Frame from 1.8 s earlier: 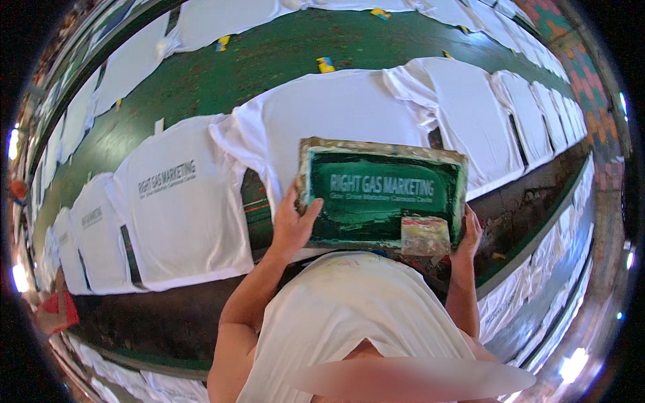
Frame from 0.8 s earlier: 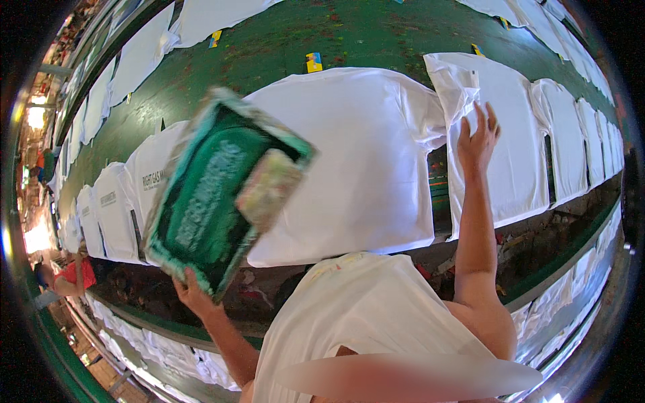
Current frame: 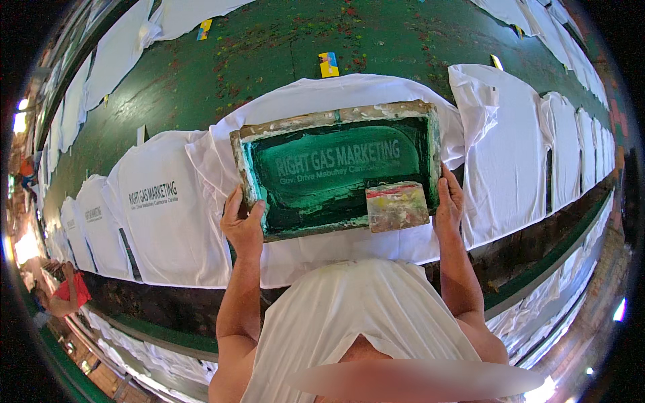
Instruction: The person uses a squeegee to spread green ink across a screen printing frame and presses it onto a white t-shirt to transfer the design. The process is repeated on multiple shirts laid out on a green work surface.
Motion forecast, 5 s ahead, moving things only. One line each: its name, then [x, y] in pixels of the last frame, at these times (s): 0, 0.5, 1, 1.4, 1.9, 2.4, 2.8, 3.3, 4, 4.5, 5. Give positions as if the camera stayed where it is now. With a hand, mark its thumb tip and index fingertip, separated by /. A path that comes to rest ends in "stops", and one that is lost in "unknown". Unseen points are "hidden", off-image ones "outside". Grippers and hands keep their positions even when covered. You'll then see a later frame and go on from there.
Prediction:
wooden screen printing frame with green ink: [339, 171] [337, 167] [345, 154] [348, 147] [339, 156] [337, 150] [336, 150] [336, 155] stops
paint-stained squeegee: [397, 207] [396, 203] [406, 193] [410, 188] [396, 188] [390, 185] [389, 186] [388, 189] [394, 158] [354, 164] [355, 161]
left hand: [260, 203]/[242, 184] [261, 198]/[245, 180] [273, 188]/[256, 171] [275, 183]/[259, 165] [266, 181]/[250, 166] [259, 176]/[246, 161] [257, 176]/[249, 165] [259, 177]/[246, 163] [302, 216]/[251, 178] stops
right hand: [441, 179]/[438, 163] [439, 177]/[438, 162] [459, 163]/[452, 149] [459, 157]/[454, 144] [438, 156]/[437, 145] [429, 152]/[427, 141] [427, 153]/[426, 141] [417, 179]/[419, 162] [413, 166]/[404, 151] [364, 167]/[353, 151] [362, 161]/[345, 150]

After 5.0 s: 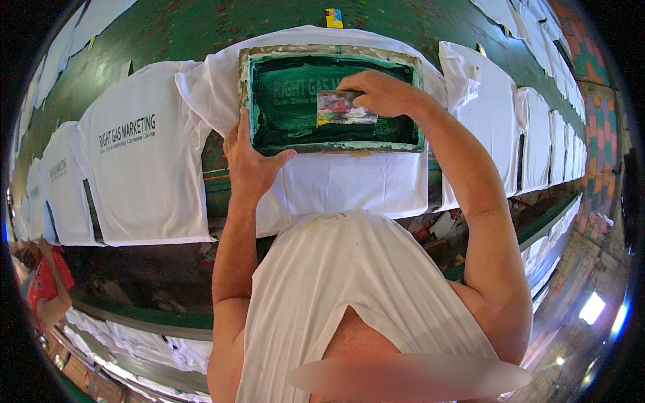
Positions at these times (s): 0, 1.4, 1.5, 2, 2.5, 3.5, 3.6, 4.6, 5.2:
paint-stained squeegee: [346, 108] [292, 62] [292, 69] [328, 126] [351, 127] [344, 111] [336, 107] [305, 96] [372, 118]
left hand: [288, 155]/[243, 110] [293, 156]/[244, 109] [294, 157]/[244, 109] [289, 158]/[243, 112] [285, 161]/[238, 114] [286, 163]/[239, 116] [287, 163]/[240, 116] [280, 153]/[235, 106] [272, 158]/[225, 111]
right hand: [355, 104]/[339, 94] [317, 67]/[295, 56] [317, 74]/[293, 63] [354, 123]/[331, 113] [376, 133]/[354, 121] [377, 116]/[359, 104] [368, 109]/[350, 98] [330, 77]/[307, 89] [399, 123]/[383, 116]

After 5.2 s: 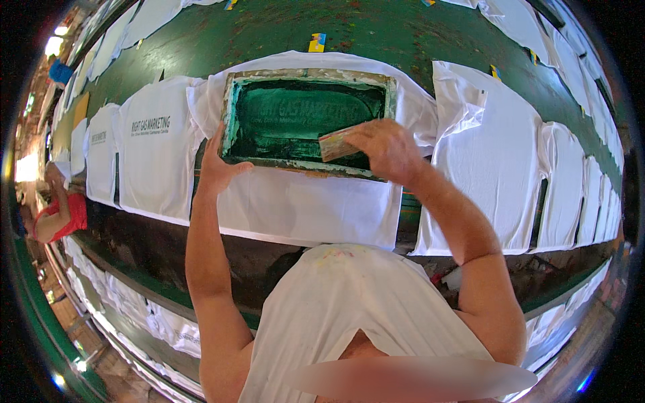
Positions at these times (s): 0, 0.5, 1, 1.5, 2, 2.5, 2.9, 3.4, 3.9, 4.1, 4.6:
wooden screen printing frame with green ink: [308, 121] [309, 120] [306, 122] [310, 128] [310, 124] [310, 116] [310, 114] [314, 114] [426, 143] [465, 172] [488, 167]
paint-stained squeegee: [346, 142] [289, 101] [279, 127] [355, 142] [333, 167] [336, 170] [337, 168] [338, 165] [442, 190] [479, 212] [500, 208]
left hand: [252, 168]/[221, 123] [232, 133]/[229, 124] [232, 128]/[228, 118] [234, 126]/[227, 123] [236, 125]/[230, 126] [228, 127]/[222, 122] [228, 128]/[223, 122] [228, 124]/[221, 119] [327, 148]/[317, 138] [389, 179]/[377, 158] [429, 176]/[420, 150]
right hand: [370, 149]/[349, 140] [308, 106]/[289, 94] [295, 108]/[273, 113] [376, 142]/[351, 132] [345, 185]/[345, 160] [451, 123]/[464, 118] [413, 124]/[415, 108] [408, 144]/[397, 125] [505, 175]/[495, 156] [525, 196]/[517, 181] [535, 195]/[529, 182]

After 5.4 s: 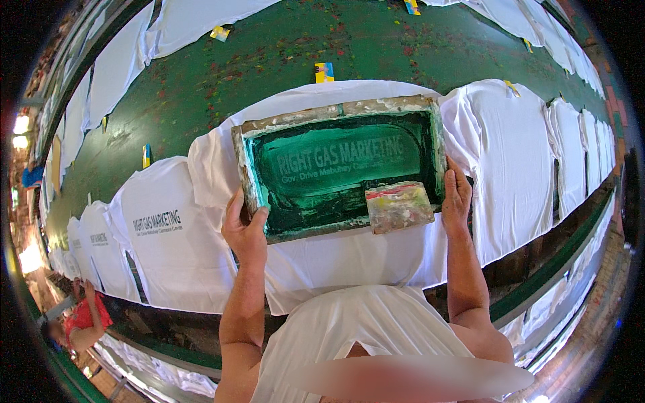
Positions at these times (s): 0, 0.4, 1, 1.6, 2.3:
wooden screen printing frame with green ink: [341, 167] [350, 165] [367, 144] [343, 160] [339, 148]
paint-stained squeegee: [399, 207] [409, 202] [429, 187] [403, 187] [384, 173]
left hand: [263, 210]/[243, 187] [246, 199]/[224, 186] [212, 187]/[190, 172] [269, 189]/[247, 172] [259, 176]/[240, 161]
right hand: [449, 169]/[442, 155] [455, 167]/[451, 152] [463, 162]/[456, 144] [447, 159]/[445, 143] [433, 147]/[430, 132]

